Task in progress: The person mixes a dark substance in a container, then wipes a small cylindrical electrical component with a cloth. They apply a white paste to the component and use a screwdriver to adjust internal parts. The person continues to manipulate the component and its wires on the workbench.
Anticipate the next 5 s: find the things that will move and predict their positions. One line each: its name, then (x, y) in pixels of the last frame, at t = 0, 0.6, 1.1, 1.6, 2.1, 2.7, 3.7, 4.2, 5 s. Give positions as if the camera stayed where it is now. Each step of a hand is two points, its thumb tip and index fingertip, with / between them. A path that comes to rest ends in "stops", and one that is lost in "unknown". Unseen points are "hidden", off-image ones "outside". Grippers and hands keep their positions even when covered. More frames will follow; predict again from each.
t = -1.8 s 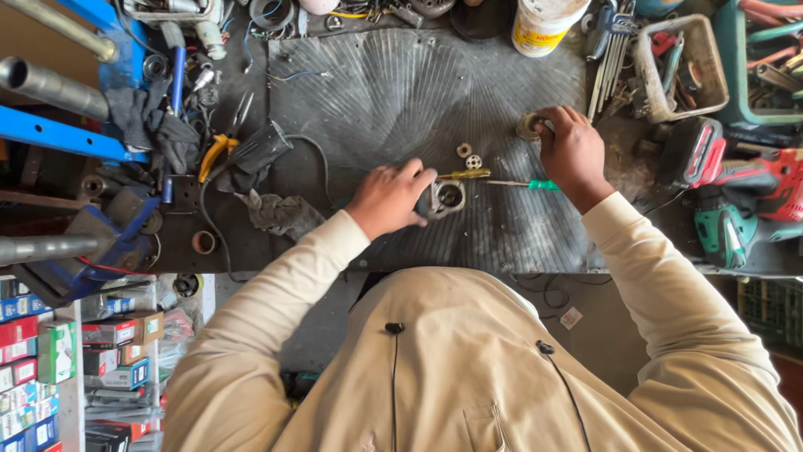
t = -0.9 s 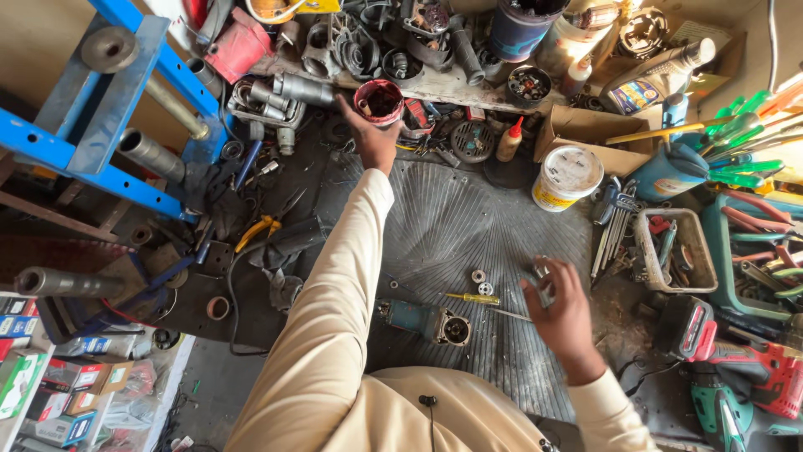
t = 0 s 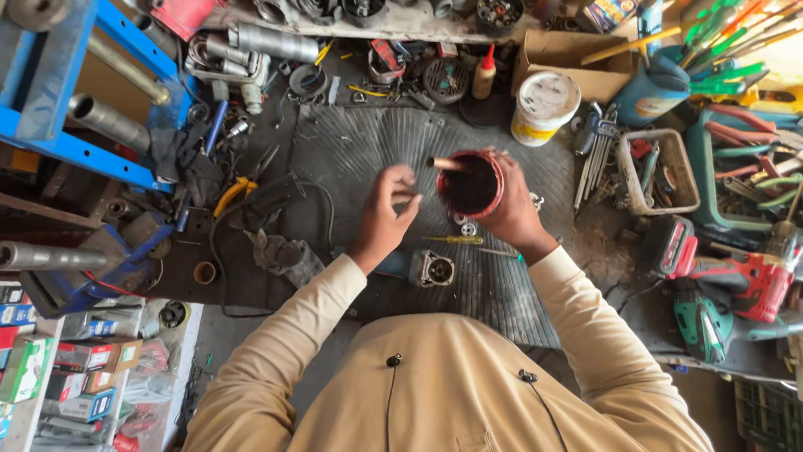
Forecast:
red grease cup with stick: (470, 185) (472, 182) (488, 173) (486, 183) (480, 188) (480, 207) (501, 193) (471, 197) (394, 140)
left hand: (428, 202)/(417, 167) (457, 225)/(454, 165) (464, 243)/(486, 196) (428, 253)/(458, 194) (441, 240)/(451, 209) (441, 250)/(452, 195) (461, 256)/(482, 204) (409, 244)/(437, 202) (384, 224)/(399, 201)
right hand: (456, 205)/(482, 149) (467, 174)/(492, 147) (470, 179)/(516, 141) (466, 201)/(503, 152) (460, 200)/(510, 163) (462, 206)/(510, 189) (472, 203)/(530, 171) (454, 219)/(492, 171) (378, 175)/(399, 104)

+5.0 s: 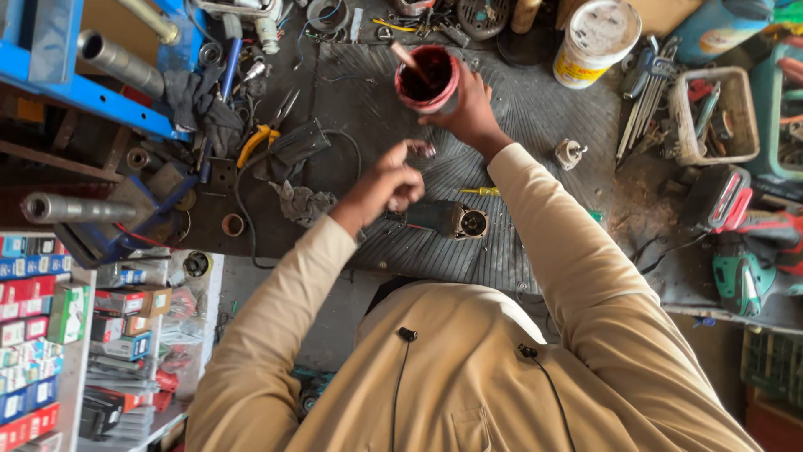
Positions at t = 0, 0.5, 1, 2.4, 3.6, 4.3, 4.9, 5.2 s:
grey cloth rag: (305, 205) (305, 205) (305, 205) (305, 205) (385, 229) (413, 243) (480, 287) (520, 306)
left hand: (413, 174)/(428, 149) (473, 271)/(470, 211) (460, 265)/(447, 228) (487, 274)/(464, 214) (337, 216)/(289, 176) (393, 281)/(401, 255) (452, 340)/(463, 312) (465, 332)/(498, 315)
right hand: (407, 121)/(431, 39) (523, 189)/(532, 159) (466, 242)/(478, 200) (469, 241)/(475, 207) (400, 239)/(399, 224) (418, 264)/(417, 238) (510, 236)/(487, 265) (573, 256)/(536, 288)

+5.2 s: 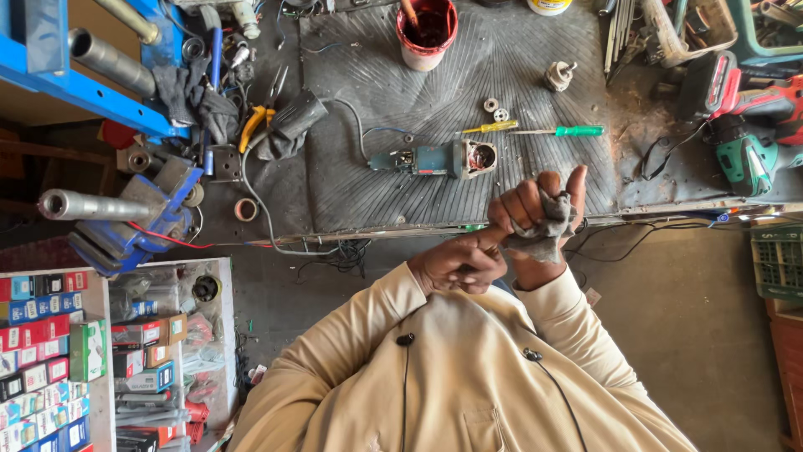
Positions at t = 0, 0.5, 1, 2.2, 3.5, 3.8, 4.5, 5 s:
grey cloth rag: (543, 227) (479, 217) (511, 182) (525, 156) (580, 111) (632, 115) (595, 98) (397, 164)
left hand: (495, 263)/(523, 242) (479, 212)/(482, 205) (445, 191)/(440, 168) (474, 190)/(469, 154) (532, 190)/(528, 192) (568, 223)/(576, 203) (553, 173)/(584, 124) (389, 152)/(376, 170)
right hand: (584, 169)/(556, 205) (492, 216)/(493, 180) (510, 167)/(514, 150) (528, 151)/(524, 145) (594, 80)/(563, 107) (639, 83)/(614, 141) (588, 101)/(539, 84) (563, 154)/(538, 156)

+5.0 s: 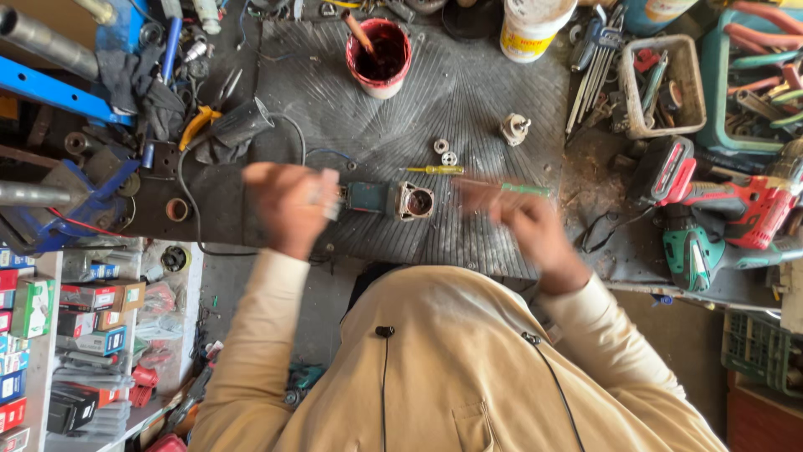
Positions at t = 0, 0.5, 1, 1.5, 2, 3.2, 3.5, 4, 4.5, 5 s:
grey cloth rag: (326, 195) (208, 195) stops
metal gear and spindle assembly: (514, 128) (515, 130) (452, 219) (437, 230) (429, 199) (420, 202) (421, 205) (413, 207) (418, 208) (425, 207)
left hand: (331, 175)/(315, 192) (302, 178)/(298, 158) (444, 263)/(433, 198) (441, 258)/(439, 208) (384, 213)/(370, 184) (419, 225)/(423, 181) (416, 223)/(423, 188) (419, 225)/(422, 188) (425, 224)/(428, 193) (428, 218)/(431, 189)
right hand: (496, 216)/(474, 210) (523, 148)/(499, 118) (467, 224)/(453, 201) (447, 255)/(449, 212) (433, 217)/(438, 180) (430, 226)/(431, 183) (429, 223)/(430, 191) (420, 220)/(421, 202) (428, 221)/(433, 208) (428, 204)/(441, 211)

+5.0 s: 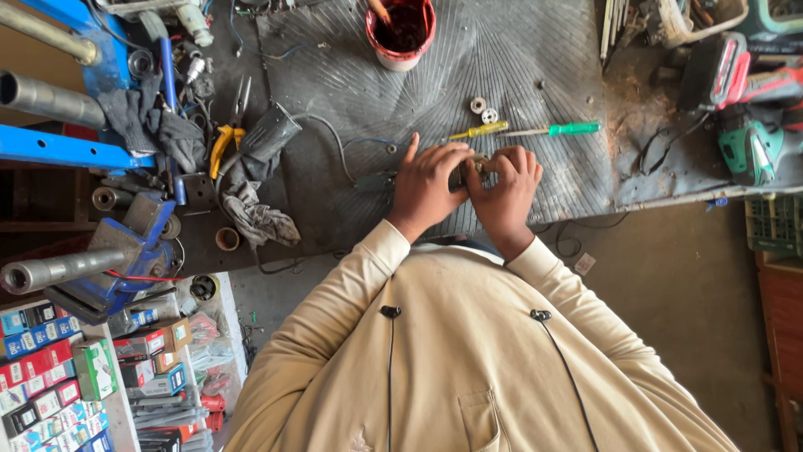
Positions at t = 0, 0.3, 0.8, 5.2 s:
teal angle grinder body: (427, 180) (425, 179) (428, 176) (442, 173)
left hand: (473, 181)/(472, 151) (475, 182)/(471, 150) (468, 182)/(464, 151) (432, 151)/(422, 125)
right hand: (469, 167)/(485, 171) (480, 178)/(471, 161) (469, 177)/(476, 161) outside

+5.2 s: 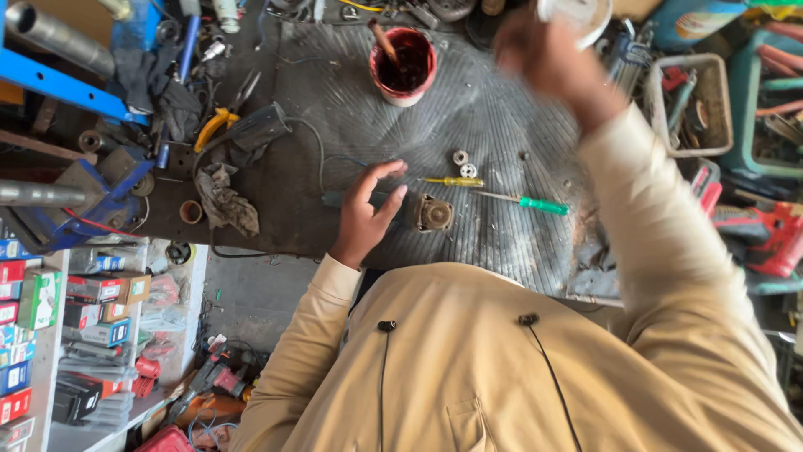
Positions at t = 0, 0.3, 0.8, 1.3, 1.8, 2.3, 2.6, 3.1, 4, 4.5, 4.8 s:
left hand: (407, 188)/(403, 161) (430, 194)/(434, 181) (427, 198)/(427, 192) (428, 198)/(422, 201) (426, 202)/(422, 200) (425, 203)/(424, 198) (426, 199)/(424, 198) (434, 190)/(431, 186) (449, 178)/(440, 164) (408, 176)/(405, 159) (403, 181)/(404, 162)
right hand: (491, 49)/(490, 46) (439, 190)/(433, 194) (463, 201)/(459, 200) (455, 207)/(452, 201) (454, 209)/(453, 203) (453, 208)/(451, 203) (455, 207)/(452, 201) (458, 207)/(454, 201) (458, 192)/(462, 182) (460, 203)/(458, 204) (456, 204)/(458, 206)

